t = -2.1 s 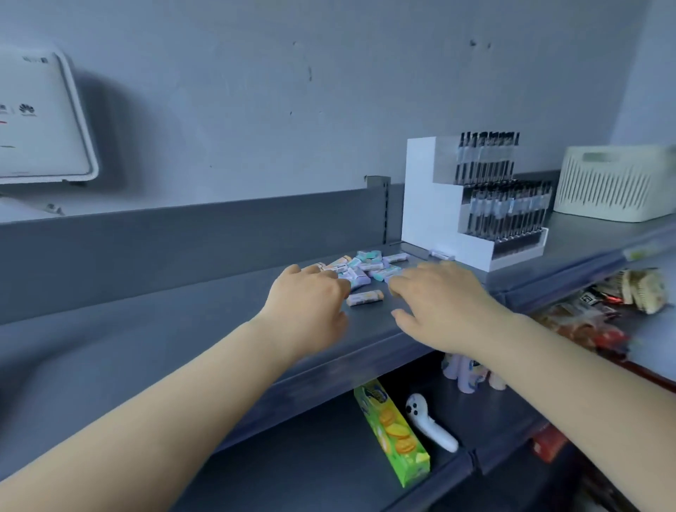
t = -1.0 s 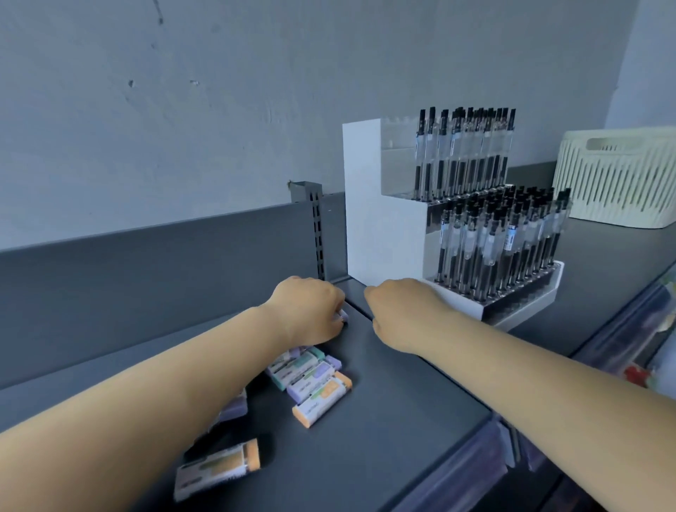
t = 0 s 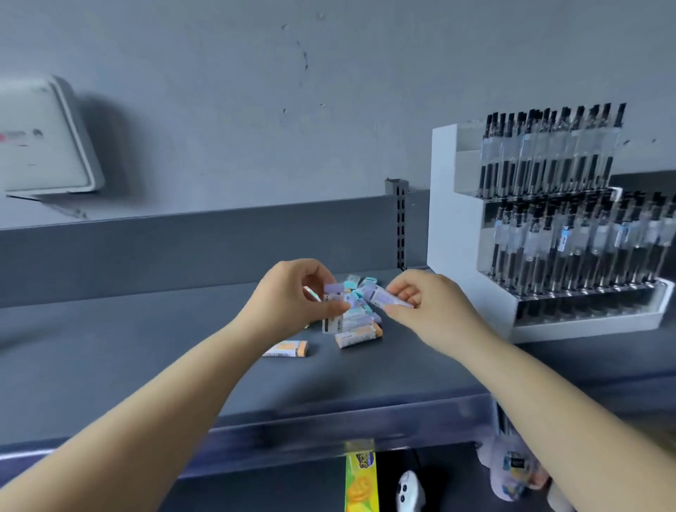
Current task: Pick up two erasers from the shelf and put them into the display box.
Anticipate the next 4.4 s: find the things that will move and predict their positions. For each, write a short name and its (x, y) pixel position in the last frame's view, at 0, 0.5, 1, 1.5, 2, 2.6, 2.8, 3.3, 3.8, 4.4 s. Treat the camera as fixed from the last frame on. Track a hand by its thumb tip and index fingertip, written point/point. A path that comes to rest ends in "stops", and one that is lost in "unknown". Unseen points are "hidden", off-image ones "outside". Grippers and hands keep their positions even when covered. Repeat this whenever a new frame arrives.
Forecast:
purple eraser: (334, 304) (143, 371) outside outside outside outside outside outside outside outside
purple eraser: (389, 299) (209, 354) outside outside outside outside outside outside outside outside
left hand: (349, 304)/(335, 294) (145, 362)/(122, 364) outside outside outside outside outside outside outside outside
right hand: (381, 298)/(383, 295) (203, 364)/(197, 354) outside outside outside outside outside outside outside outside

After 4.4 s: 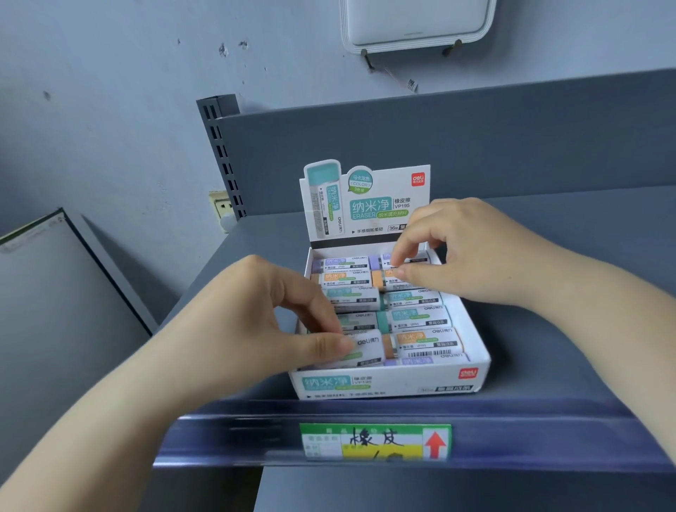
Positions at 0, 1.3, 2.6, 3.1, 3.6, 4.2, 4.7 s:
left hand: (363, 351)/(357, 337) (640, 231)/(612, 200) outside outside outside outside outside
right hand: (388, 271)/(389, 274) outside/(669, 239) outside outside outside outside outside

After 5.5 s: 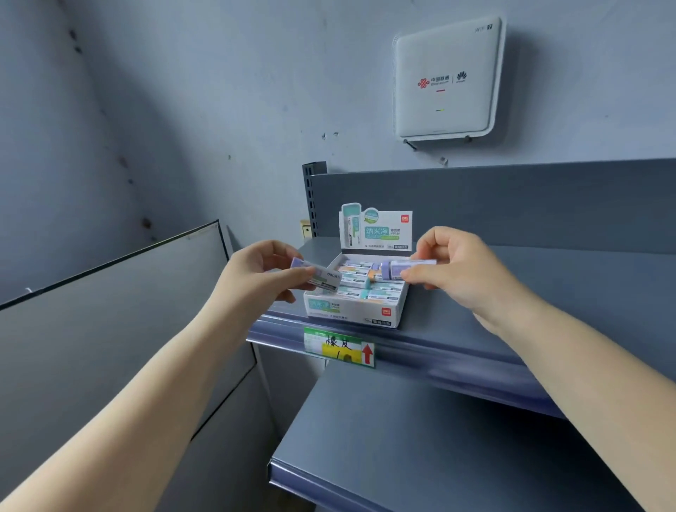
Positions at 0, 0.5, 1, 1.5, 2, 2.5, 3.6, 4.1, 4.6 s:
purple eraser: (317, 273) (335, 236) (351, 249) (352, 255) (357, 259) stops
purple eraser: (407, 269) (384, 244) (384, 258) (390, 264) stops
left hand: (313, 268)/(302, 265) (333, 235)/(323, 230) (355, 247)/(345, 244) (354, 252)/(348, 247) (358, 254)/(341, 252) (353, 235)/(352, 233) outside outside outside
right hand: (398, 274)/(418, 263) (374, 246)/(389, 236) (377, 259)/(387, 250) (385, 262)/(391, 261) (390, 262)/(397, 263) (404, 243)/(413, 251) outside outside outside

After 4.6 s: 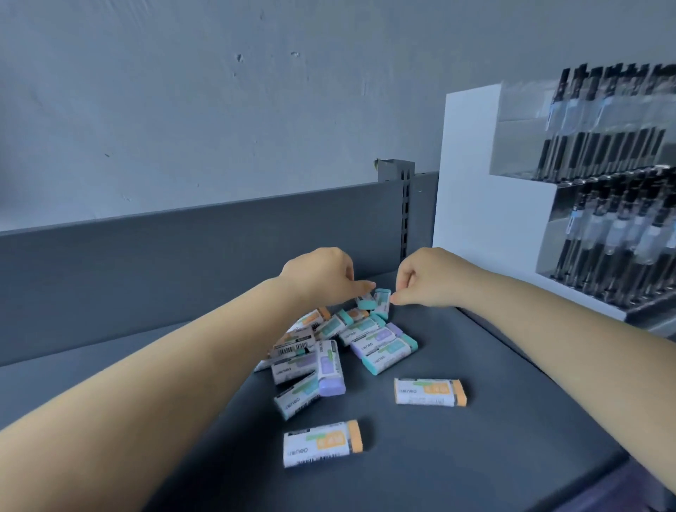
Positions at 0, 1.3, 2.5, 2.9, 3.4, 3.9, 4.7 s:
teal eraser: (367, 302) (260, 257) hidden hidden hidden hidden hidden
teal eraser: (382, 302) (350, 278) outside hidden outside outside outside
left hand: (373, 283)/(345, 291) (264, 256)/(262, 247) unknown
right hand: (392, 297)/(398, 299) (352, 281)/(350, 274) unknown

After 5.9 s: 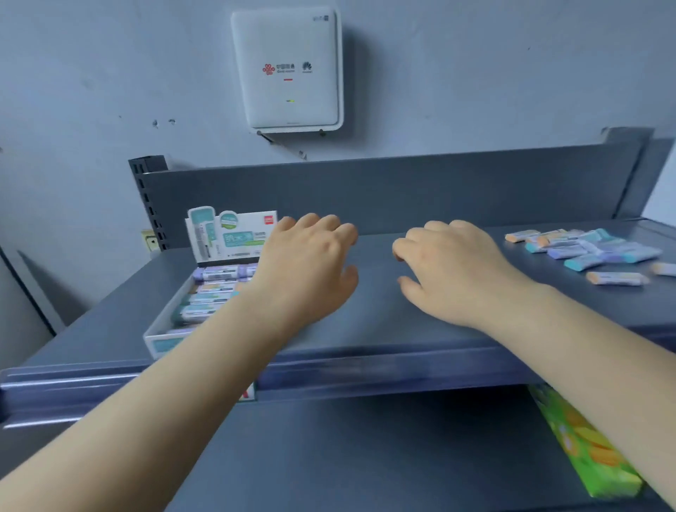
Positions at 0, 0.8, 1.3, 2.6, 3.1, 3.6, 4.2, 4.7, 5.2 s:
purple eraser: (621, 252) (621, 252) (603, 255) (590, 276) (322, 343) (157, 320) (169, 272) (184, 254) (185, 264)
orange eraser: (663, 269) (663, 269) outside (655, 270) (446, 306) (278, 283) (238, 278) (196, 309) (189, 319)
left hand: (357, 259)/(349, 240) (652, 267)/(628, 251) (614, 246)/(584, 247) (590, 277)/(598, 272) (318, 346)/(308, 332) (142, 317)/(141, 311) (155, 270)/(160, 265) (174, 251)/(172, 248) (175, 262)/(175, 259)
right hand: (392, 262)/(394, 253) outside outside (656, 264)/outside (448, 307)/(467, 300) (271, 285)/(284, 276) (228, 283)/(237, 267) (187, 314)/(197, 304) (190, 316)/(188, 321)

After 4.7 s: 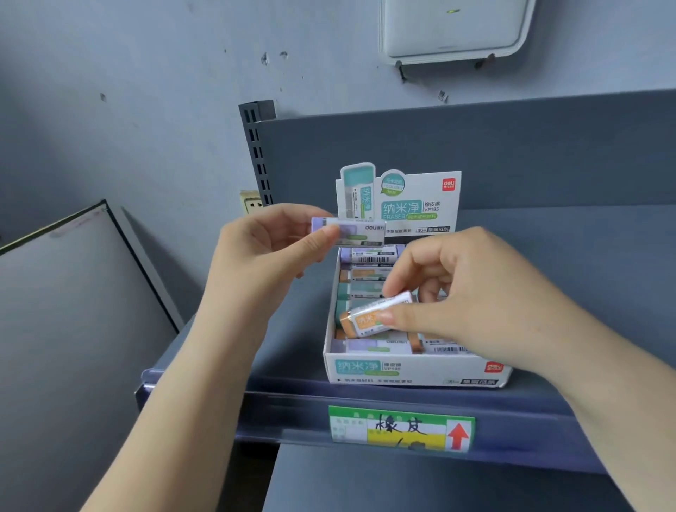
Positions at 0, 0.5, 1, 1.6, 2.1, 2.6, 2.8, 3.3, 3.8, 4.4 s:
purple eraser: (349, 231) (352, 247) (389, 261) (440, 346) (432, 346) hidden hidden hidden hidden hidden
orange eraser: (377, 315) (364, 326) (368, 328) (368, 328) (368, 328) (368, 328) (368, 328) hidden hidden hidden
left hand: (338, 226)/(338, 223) (348, 244)/(341, 237) (379, 270)/(380, 253) (372, 273)/(369, 275) (377, 277)/(380, 289) (552, 259)/(533, 244) outside outside outside outside
right hand: (366, 321)/(383, 308) (366, 322)/(365, 329) (376, 279)/(380, 259) (446, 355)/(436, 337) (432, 333)/(440, 352) (616, 271)/(606, 253) outside outside outside outside

